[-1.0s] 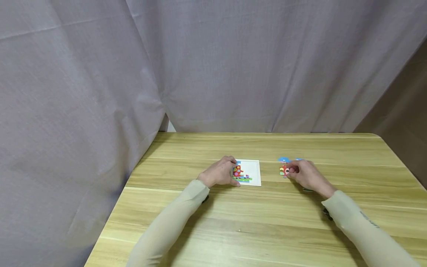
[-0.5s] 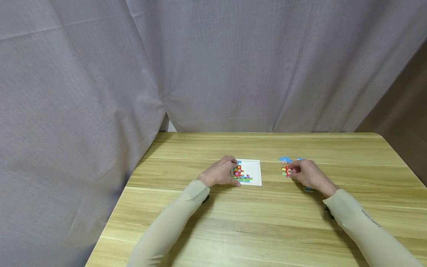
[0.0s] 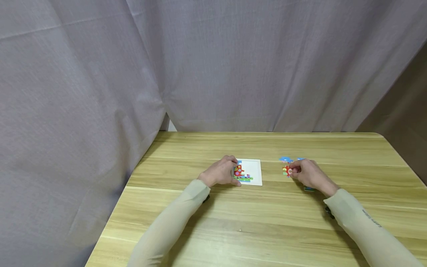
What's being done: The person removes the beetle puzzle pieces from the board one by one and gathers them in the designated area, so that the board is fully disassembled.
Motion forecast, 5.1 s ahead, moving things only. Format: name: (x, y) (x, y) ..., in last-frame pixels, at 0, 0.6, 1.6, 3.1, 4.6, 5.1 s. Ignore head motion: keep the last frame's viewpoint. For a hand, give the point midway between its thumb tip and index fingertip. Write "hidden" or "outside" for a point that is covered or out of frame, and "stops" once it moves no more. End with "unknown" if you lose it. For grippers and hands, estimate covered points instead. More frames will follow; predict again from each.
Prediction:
green and blue edge puzzle piece: (246, 179) (246, 179) (245, 179) (245, 178) (276, 180) (288, 182)
right hand: (296, 171) (280, 170) (253, 180) (258, 178) (288, 182) (301, 183)

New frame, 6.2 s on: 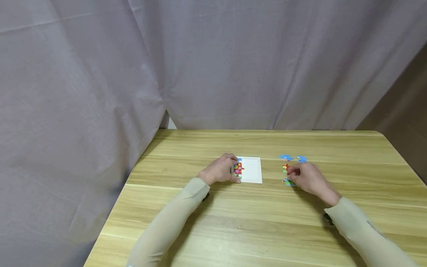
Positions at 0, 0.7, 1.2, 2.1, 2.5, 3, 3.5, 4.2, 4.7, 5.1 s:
blue and red corner puzzle piece: (240, 161) (240, 161) (238, 161) (238, 161) (238, 160) (241, 162) (256, 159) (269, 157) stops
right hand: (293, 176) (254, 164) (249, 165) (248, 161) (248, 161) (252, 160) (264, 157) (277, 157) stops

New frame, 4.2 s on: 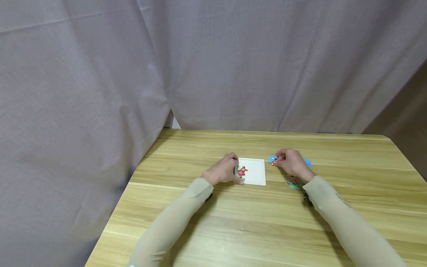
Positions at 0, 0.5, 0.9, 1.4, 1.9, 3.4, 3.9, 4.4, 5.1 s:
red spotted puzzle piece: (242, 171) (242, 171) (242, 171) (242, 171) (242, 171) (241, 170) (241, 169) (245, 168) (260, 168)
right hand: (281, 159) (281, 160) (281, 159) (272, 160) (258, 166) (253, 169) (254, 169) (257, 168) (271, 169)

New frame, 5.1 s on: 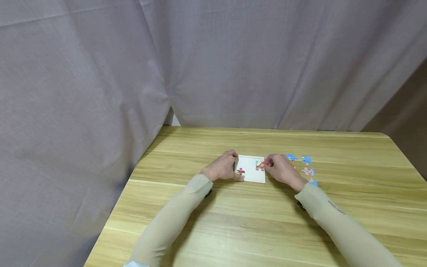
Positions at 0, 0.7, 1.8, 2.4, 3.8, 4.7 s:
red spotted puzzle piece: (261, 165) (273, 166) (274, 167) hidden (274, 167) (274, 167)
right hand: (272, 167) (284, 169) (285, 169) (274, 169) (252, 172) (250, 174)

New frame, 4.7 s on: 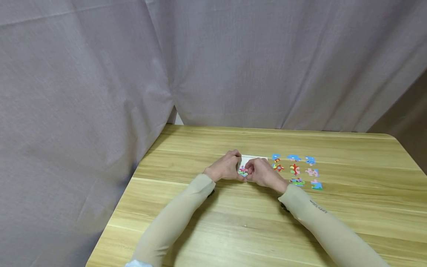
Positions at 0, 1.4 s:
pink and green corner puzzle piece: (244, 172) (276, 175)
right hand: (254, 174) (286, 178)

